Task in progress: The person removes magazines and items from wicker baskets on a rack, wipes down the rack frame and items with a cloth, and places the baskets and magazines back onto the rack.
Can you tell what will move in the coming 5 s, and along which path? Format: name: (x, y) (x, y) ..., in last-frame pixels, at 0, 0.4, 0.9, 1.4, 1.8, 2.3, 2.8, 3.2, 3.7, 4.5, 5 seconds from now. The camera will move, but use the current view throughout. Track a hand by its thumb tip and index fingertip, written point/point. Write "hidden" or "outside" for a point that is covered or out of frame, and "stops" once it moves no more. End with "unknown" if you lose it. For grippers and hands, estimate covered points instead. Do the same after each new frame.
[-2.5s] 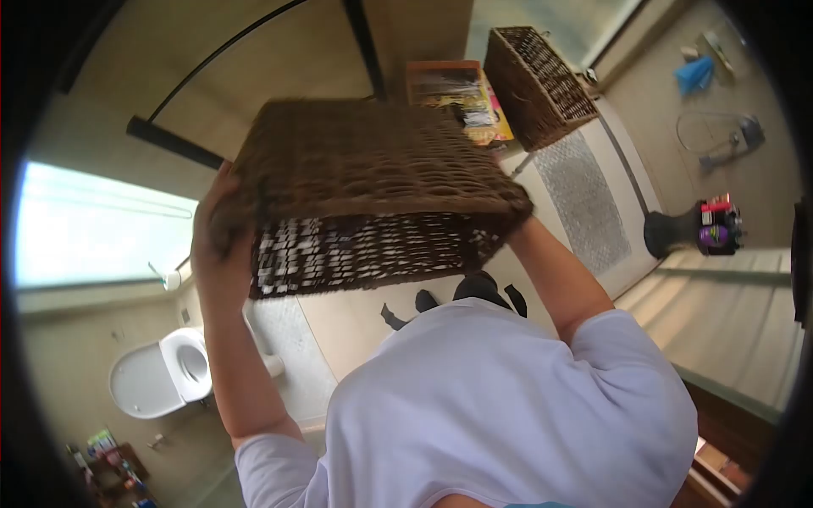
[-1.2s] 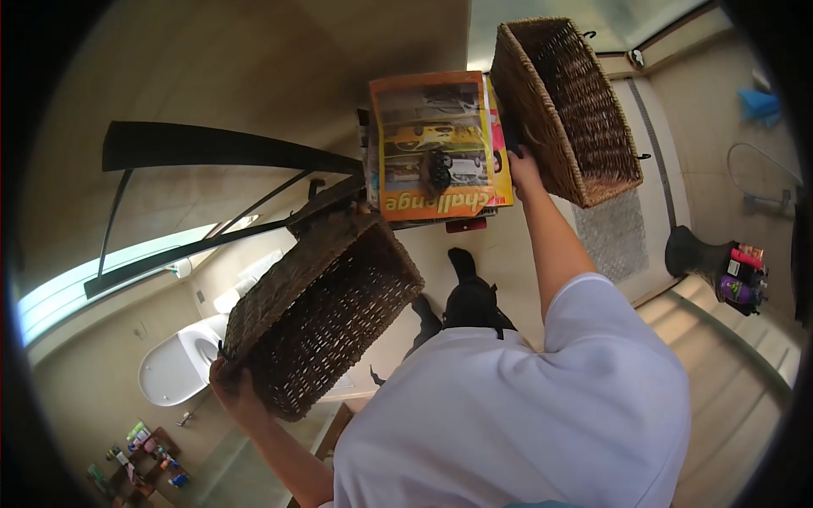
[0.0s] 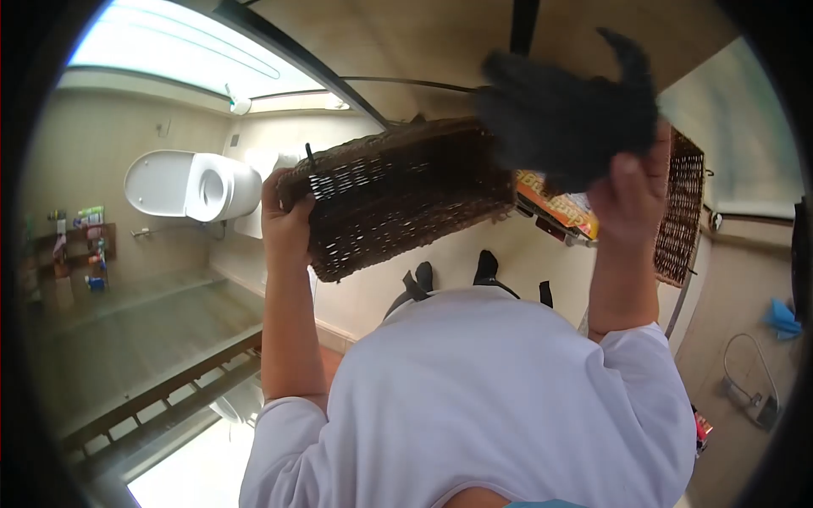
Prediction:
dark brown wicker basket: (400, 197) (382, 215) (364, 220) (330, 184) (305, 212) (301, 211) (319, 182) (325, 165) (324, 158) (310, 160) (342, 164)
dark grey cloth: (572, 117) (293, 167) (355, 165) (683, 159) outside (265, 19) outside (220, 36) (230, 23) (265, 34) (321, 48)
left hand: (313, 199)/(293, 170) (296, 193)/(273, 165) (299, 203)/(280, 175) (230, 202)/(202, 175) (227, 243)/(201, 225) (262, 232)/(248, 214) (279, 194)/(270, 173) (294, 164)/(290, 142) (301, 147)/(301, 125) stops
right hand: (617, 155)/(638, 111) (369, 163)/(330, 155) (405, 158)/(392, 135) (771, 204)/(756, 137) unknown

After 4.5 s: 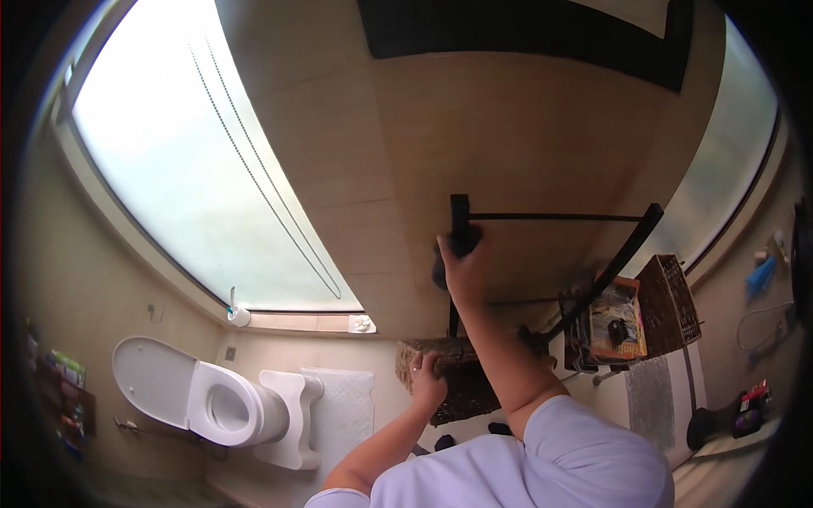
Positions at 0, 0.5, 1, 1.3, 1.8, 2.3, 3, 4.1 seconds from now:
dark brown wicker basket: (455, 381) (488, 378) (494, 376) (497, 373) (496, 370) (496, 368) (491, 369) (485, 369)
dark grey cloth: (457, 249) (535, 273) (624, 212) (669, 221) (681, 217) (650, 208) (637, 237) (488, 301)
right hand: (439, 241)/(470, 227) (554, 261)/(566, 249) (606, 237)/(610, 221) (668, 216)/(681, 202) (686, 214)/(688, 206) (656, 199)/(656, 191) (616, 262)/(631, 256) (499, 308)/(493, 294)

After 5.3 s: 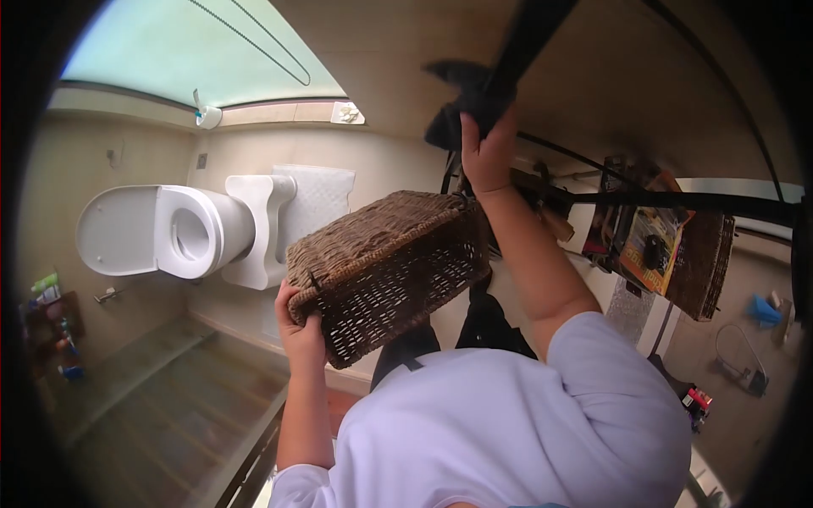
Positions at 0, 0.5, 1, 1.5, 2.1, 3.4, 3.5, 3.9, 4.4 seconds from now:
dark brown wicker basket: (387, 273) (371, 268) (370, 271) (371, 266) (372, 266) (391, 255) (394, 257) (410, 255) (424, 254)
dark grey cloth: (467, 102) (484, 159) (453, 152) (467, 135) (447, 154) (480, 172) (510, 178) (519, 179) (555, 189)
left hand: (318, 312)/(297, 288) (318, 307)/(300, 287) (325, 311)/(310, 292) (325, 311)/(308, 293) (327, 310)/(307, 291) (336, 304)/(316, 284) (334, 310)/(313, 290) (342, 303)/(316, 280) (350, 302)/(326, 275)
right hand: (464, 119)/(491, 92) (471, 147)/(509, 140) (453, 160)/(480, 140) (458, 141)/(493, 120) (447, 157)/(471, 144) (506, 178)/(499, 163) (521, 177)/(514, 168) (525, 186)/(529, 181) (561, 194)/(568, 190)

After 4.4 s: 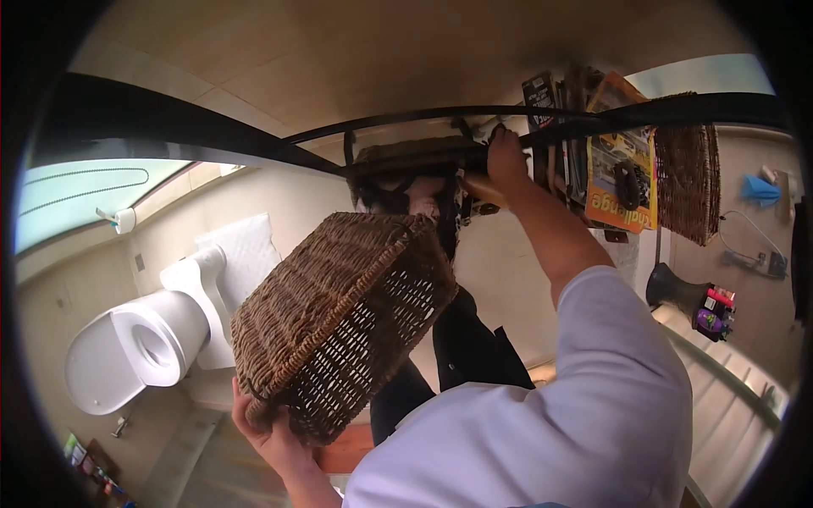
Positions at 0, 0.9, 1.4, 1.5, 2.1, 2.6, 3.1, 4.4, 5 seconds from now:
dark brown wicker basket: (346, 317) (338, 327) (356, 362) (359, 366) (371, 373) (383, 391) (384, 394) (382, 395) (398, 439)
dark grey cloth: (489, 150) (500, 144) (595, 153) (612, 169) (568, 102) (578, 126) (597, 134) (636, 144) (702, 144)
left hand: (286, 409)/(246, 395) (281, 410)/(242, 393) (278, 454)/(233, 437) (282, 459)/(237, 444) (283, 448)/(237, 424) (282, 460)/(231, 439) (278, 443)/(235, 418) (285, 440)/(260, 419) (273, 488)/(221, 461)
right hand: (498, 154)/(505, 146) (513, 162)/(512, 150) (609, 176)/(605, 160) (633, 183)/(634, 164) (593, 131)/(587, 114) (578, 140)/(582, 132) (621, 126)/(617, 133) (601, 140)/(645, 136) (686, 149)/(744, 137)

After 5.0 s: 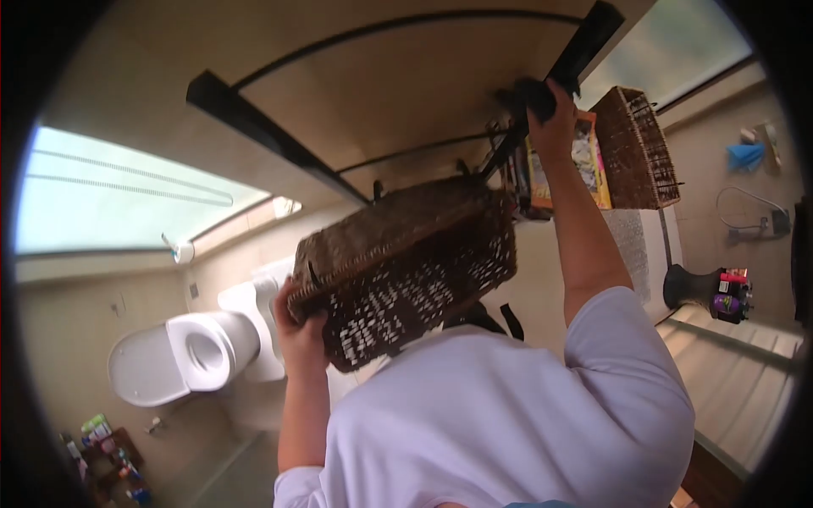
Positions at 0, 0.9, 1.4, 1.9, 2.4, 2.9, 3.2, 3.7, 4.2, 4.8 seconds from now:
dark brown wicker basket: (406, 269) (403, 274) (437, 275) (448, 176) (455, 97) (456, 96) (454, 92) (458, 79) (457, 74) (470, 82)
dark grey cloth: (531, 99) (389, 223) (578, 178) (625, 228) (623, 181) (611, 166) (571, 167) (505, 178) (515, 160) (437, 283)
left hand: (321, 318)/(297, 285) (335, 302)/(323, 271) (338, 305)/(316, 264) (290, 189)/(282, 144) (299, 73)/(299, 77) (320, 115)/(286, 109) (409, 203)/(393, 176) (429, 197)/(417, 164) (446, 177)/(428, 147) (462, 194)/(474, 167)
right hand: (531, 107)/(547, 80) (380, 247)/(380, 235) (561, 173)/(576, 157) (628, 186)/(628, 159) (617, 118)/(611, 103) (636, 113)/(632, 102) (610, 150)/(594, 128) (517, 190)/(525, 171) (521, 167)/(532, 159) (433, 259)/(438, 233)

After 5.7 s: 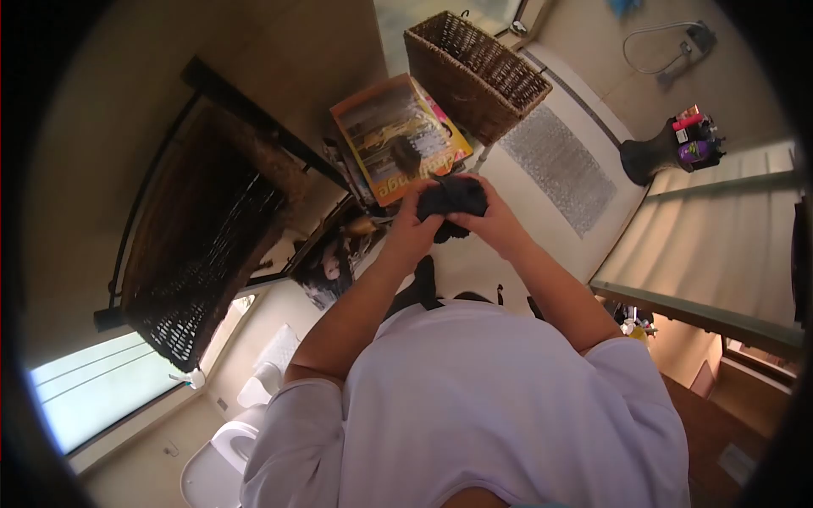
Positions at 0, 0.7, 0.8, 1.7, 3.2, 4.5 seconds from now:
dark grey cloth: (451, 203) (489, 108) stops
black hair claw clip: (404, 155) (404, 148) (404, 147) (404, 135) hidden hidden
left hand: (445, 216)/(437, 185) (430, 133)/(416, 119) (414, 147)/(392, 135) (405, 141)/(366, 126) (387, 169)/(367, 171) (368, 175)/(346, 173)
right hand: (452, 218)/(459, 177) (503, 116)/(492, 83) (508, 115)/(493, 81) (431, 115)/(386, 109) (424, 120)/(425, 108) (408, 125)/(419, 111)

